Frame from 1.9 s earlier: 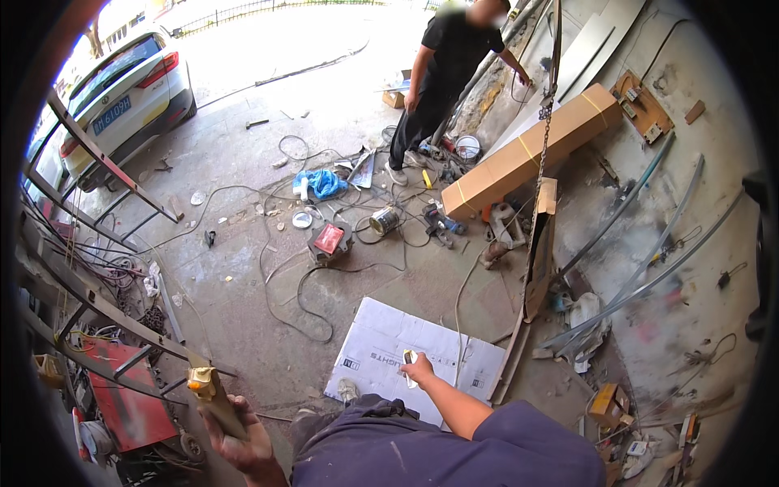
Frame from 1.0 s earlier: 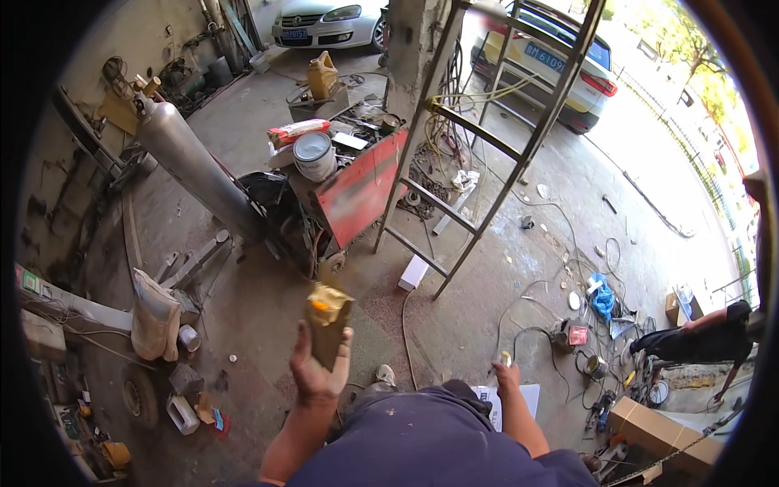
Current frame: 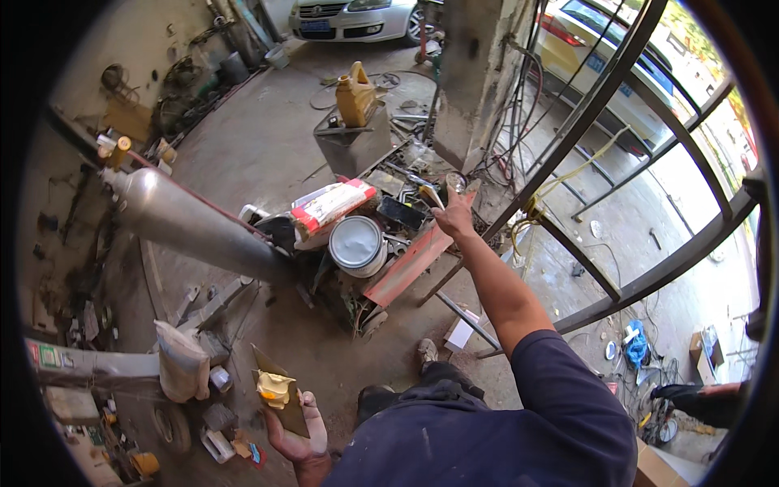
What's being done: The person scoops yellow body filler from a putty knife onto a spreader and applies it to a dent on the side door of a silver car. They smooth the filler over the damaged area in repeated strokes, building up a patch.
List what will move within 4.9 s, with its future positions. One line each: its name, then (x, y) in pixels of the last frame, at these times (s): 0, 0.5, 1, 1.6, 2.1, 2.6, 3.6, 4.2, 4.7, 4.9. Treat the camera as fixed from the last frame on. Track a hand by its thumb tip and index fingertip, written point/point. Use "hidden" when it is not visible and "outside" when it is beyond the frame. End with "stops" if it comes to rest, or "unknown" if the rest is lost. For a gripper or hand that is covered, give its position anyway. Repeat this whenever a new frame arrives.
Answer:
metal putty knife blade with yellow filler: (282, 397) (351, 315) (428, 443) outside outside outside outside stops
flat metal spreader: hidden hidden (476, 449) outside outside outside outside outside outside outside
left hand: (259, 407)/(266, 381) (326, 289)/(353, 286) (433, 426)/(441, 434) outside outside outside outside outside outside outside
right hand: (434, 209)/(451, 186) (437, 342)/(431, 326) (471, 477)/(484, 448) outside outside outside outside stops

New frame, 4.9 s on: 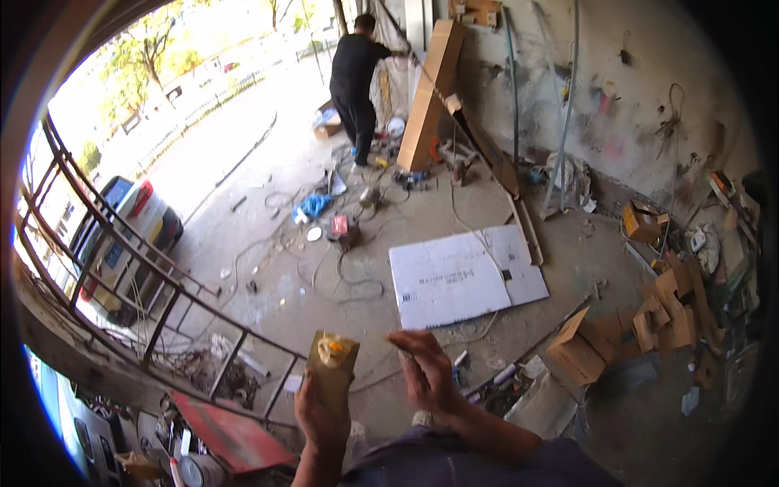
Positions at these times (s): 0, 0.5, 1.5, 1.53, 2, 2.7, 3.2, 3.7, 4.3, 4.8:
metal putty knife blade with yellow filler: (331, 366) (340, 365) (308, 354) (308, 354) (340, 364) (312, 351) (321, 343) (344, 357) (321, 348) (330, 350)
flat metal spreader: (400, 346) (373, 347) (350, 366) (353, 359) (361, 347) (352, 365) (352, 366) (365, 334) (347, 354) (354, 360)
left hand: (307, 371)/(323, 354) (313, 367)/(333, 355) (284, 365)/(306, 357) (285, 365)/(306, 356) (304, 371)/(322, 367) (285, 360)/(307, 351) (299, 360)/(322, 348) (307, 362)/(329, 360) (291, 365)/(314, 348) (328, 373)/(329, 353)
right hand: (409, 355)/(393, 335) (389, 366)/(364, 354) (376, 376)/(352, 367) (378, 367)/(356, 355) (378, 355)/(350, 340) (377, 377)/(345, 363) (371, 382)/(341, 369) (368, 348)/(347, 322) (358, 383)/(329, 368) (367, 374)/(344, 356)

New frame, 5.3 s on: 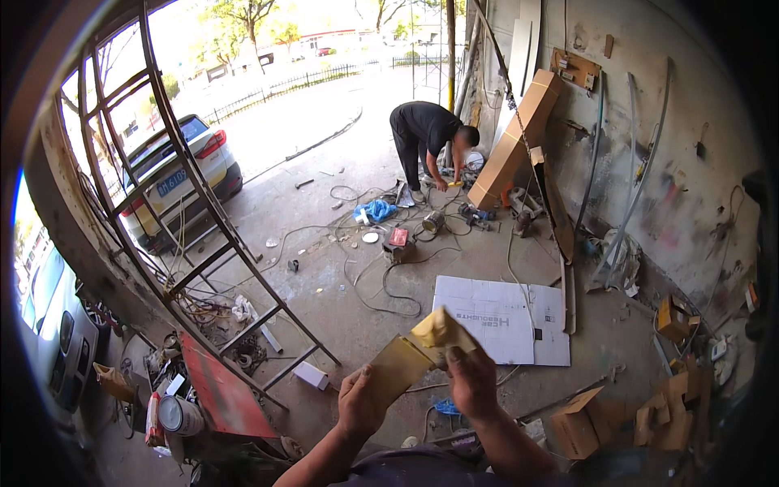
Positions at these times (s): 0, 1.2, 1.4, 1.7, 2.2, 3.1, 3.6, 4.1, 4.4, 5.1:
metal putty knife blade with yellow filler: (394, 371) (381, 355) (357, 347) (388, 373) (369, 350) (373, 354) (379, 372) (369, 351) (378, 363) (385, 377)
flat metal spreader: (443, 337) (401, 377) (392, 378) (430, 350) (396, 359) (379, 385) (424, 368) (399, 369) (419, 360) (426, 362)
left hand: (361, 366)/(385, 365) (375, 371)/(379, 353) (334, 358)/(357, 350) (355, 367)/(381, 366) (337, 363)/(364, 367) (360, 369)/(367, 351) (342, 367)/(364, 370) (337, 359)/(367, 356) (362, 376)/(373, 362) (343, 373)/(372, 380)
right hand: (447, 354)/(443, 329) (408, 390)/(392, 370) (413, 389)/(397, 375) (429, 368)/(422, 340) (394, 392)/(373, 370) (399, 399)/(385, 385) (420, 381)/(413, 354) (402, 398)/(383, 381) (425, 379)/(418, 356) (426, 377)/(418, 352)

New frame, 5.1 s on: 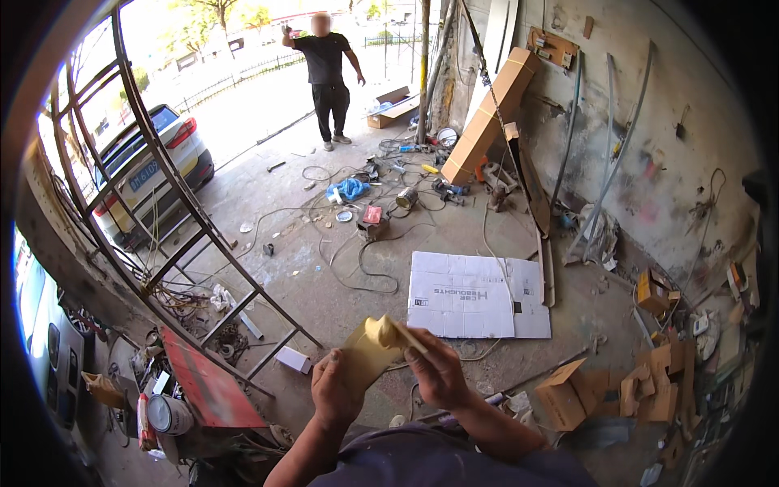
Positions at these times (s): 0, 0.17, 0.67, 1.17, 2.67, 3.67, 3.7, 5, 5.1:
metal putty knife blade with yellow filler: (366, 354) (354, 350) (330, 333) (341, 331) (360, 327) (348, 323) (344, 321) (351, 323) (341, 319)
flat metal spreader: (407, 336) (395, 334) (375, 350) (369, 362) (384, 359) (376, 340) (374, 343) (384, 321) (372, 340)
left hand: (323, 353)/(353, 358) (317, 349)/(342, 352) (307, 342)/(332, 336) (319, 346)/(337, 334) (349, 343)/(354, 332) (312, 333)/(342, 327) (309, 332)/(340, 326) (316, 329)/(342, 323) (306, 326)/(332, 322)
right hand: (408, 352)/(397, 326) (414, 348)/(401, 325) (392, 365)/(379, 345) (389, 370)/(377, 356) (385, 368)/(372, 349) (385, 365)/(362, 345) (381, 368)/(357, 349) (384, 355)/(362, 334) (379, 367)/(357, 349)

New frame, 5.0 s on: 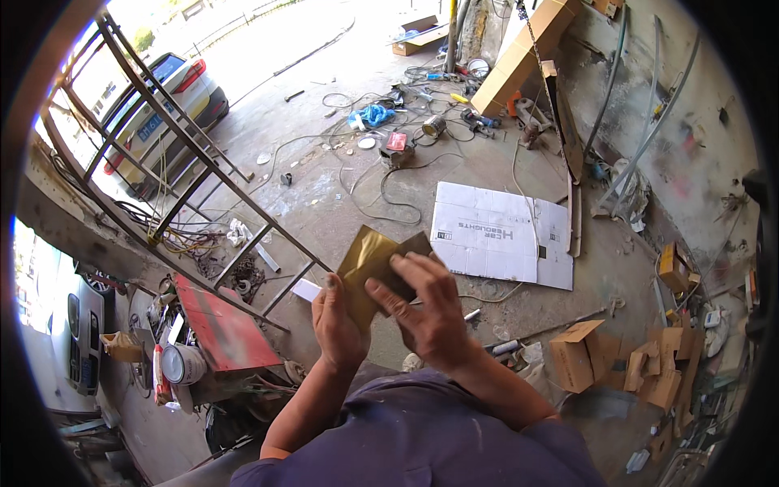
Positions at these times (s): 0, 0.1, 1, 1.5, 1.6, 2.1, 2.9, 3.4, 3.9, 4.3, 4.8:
metal putty knife blade with yellow filler: (364, 268) (352, 263) (367, 287) (354, 264) (333, 264) (337, 275) (331, 269) (350, 282) (348, 289) (346, 288) (356, 287)
flat metal spreader: (400, 269) (387, 289) (435, 246) (378, 278) (364, 298) (363, 315) (372, 290) (378, 283) (415, 246) (396, 260) (386, 283)
left hand: (323, 275)/(353, 267) (311, 272)/(342, 266) (326, 286)/(354, 285) (318, 281)/(345, 292) (298, 278)/(327, 294) (310, 292)/(331, 275) (291, 280)/(320, 269) (337, 308)/(344, 279) (300, 287)/(326, 277) (305, 284)/(335, 284) (337, 312)/(350, 284)
right hand: (399, 308)/(374, 284) (392, 320)/(368, 300) (453, 265)/(443, 239) (388, 306)/(363, 290) (380, 320)/(355, 306) (389, 321)/(364, 309) (374, 322)/(351, 300) (385, 300)/(373, 276) (428, 273)/(420, 236) (407, 295)/(387, 269) (394, 304)/(377, 279)

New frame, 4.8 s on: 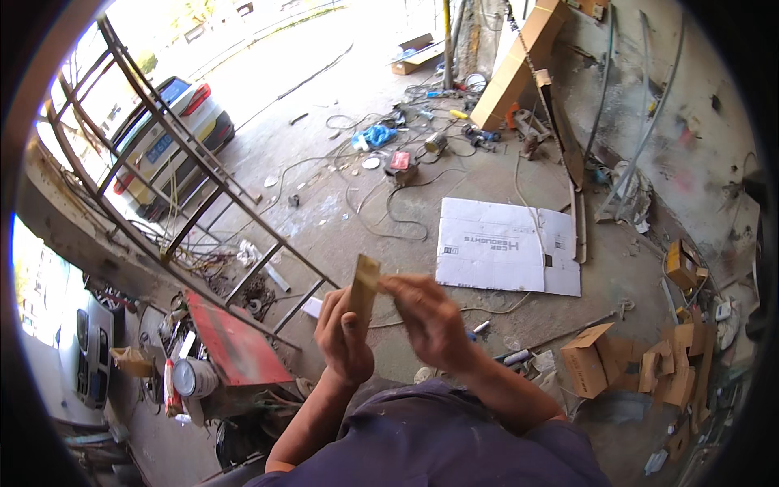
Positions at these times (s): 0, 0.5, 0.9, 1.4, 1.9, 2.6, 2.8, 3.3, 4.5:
metal putty knife blade with yellow filler: (363, 291) (372, 309) (372, 299) (384, 286) (384, 306) (347, 286) (373, 295) (348, 291) (368, 280)
flat metal spreader: (391, 286) (429, 265) (411, 273) (408, 293) (431, 269) (400, 296) (405, 275) (418, 277) (381, 311)
left hand: (345, 313)/(357, 289) (330, 305)/(358, 298) (331, 299)/(358, 291) (372, 308)/(375, 283) (340, 305)/(371, 300) (311, 294)/(338, 281) (359, 316)/(369, 291) (310, 297)/(341, 290) (353, 298)/(363, 279)
right hand: (399, 306)/(382, 282) (442, 281)/(433, 251) (420, 306)/(402, 283) (415, 310)/(401, 289) (445, 290)/(438, 252) (415, 314)/(399, 294) (417, 287)/(405, 267) (438, 292)/(427, 270) (401, 327)/(383, 313)

